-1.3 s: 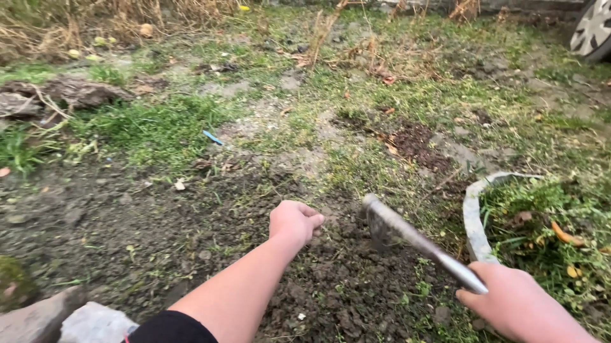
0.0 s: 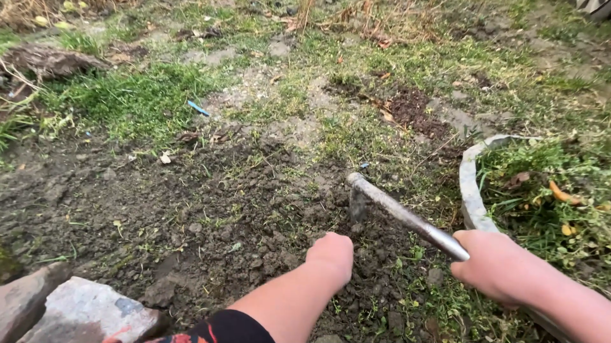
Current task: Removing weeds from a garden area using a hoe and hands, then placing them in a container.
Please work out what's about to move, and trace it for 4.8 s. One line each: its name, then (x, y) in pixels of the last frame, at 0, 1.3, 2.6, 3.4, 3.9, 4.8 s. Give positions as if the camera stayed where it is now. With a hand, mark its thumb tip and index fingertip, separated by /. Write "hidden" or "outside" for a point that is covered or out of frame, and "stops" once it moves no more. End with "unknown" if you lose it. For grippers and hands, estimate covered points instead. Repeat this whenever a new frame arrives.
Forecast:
metal hand hoe: (406, 216) (410, 270) (409, 226) (427, 138) (433, 286) (459, 164)
left hand: (332, 265)/(339, 264) (296, 186)/(298, 196) (352, 281)/(357, 291) (293, 182)/(284, 195) (300, 176)/(290, 188) (323, 181)/(311, 196)
right hand: (459, 269)/(453, 263) (480, 336)/(471, 327) (479, 277)/(473, 274) (473, 239)/(468, 240) outside (509, 247)/(504, 247)

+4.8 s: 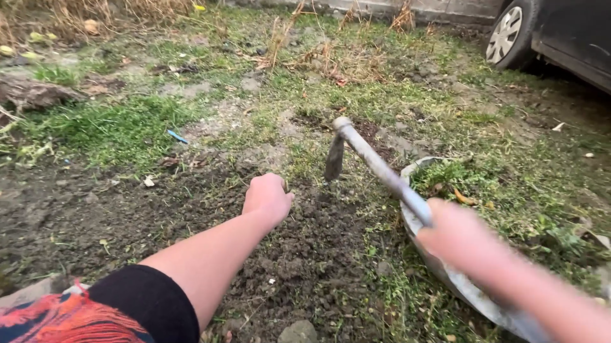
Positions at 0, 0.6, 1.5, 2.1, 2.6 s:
metal hand hoe: (390, 178) (441, 280) (418, 257) (440, 220) (500, 184)
left hand: (292, 194)/(283, 206) (311, 196)/(301, 206) (294, 223)/(300, 235) (327, 230)/(316, 234) (335, 265)/(340, 256)
right hand: (424, 235)/(422, 235) (526, 334)/outside (474, 308)/(454, 297) (470, 277)/(472, 270) (500, 241)/(505, 242)

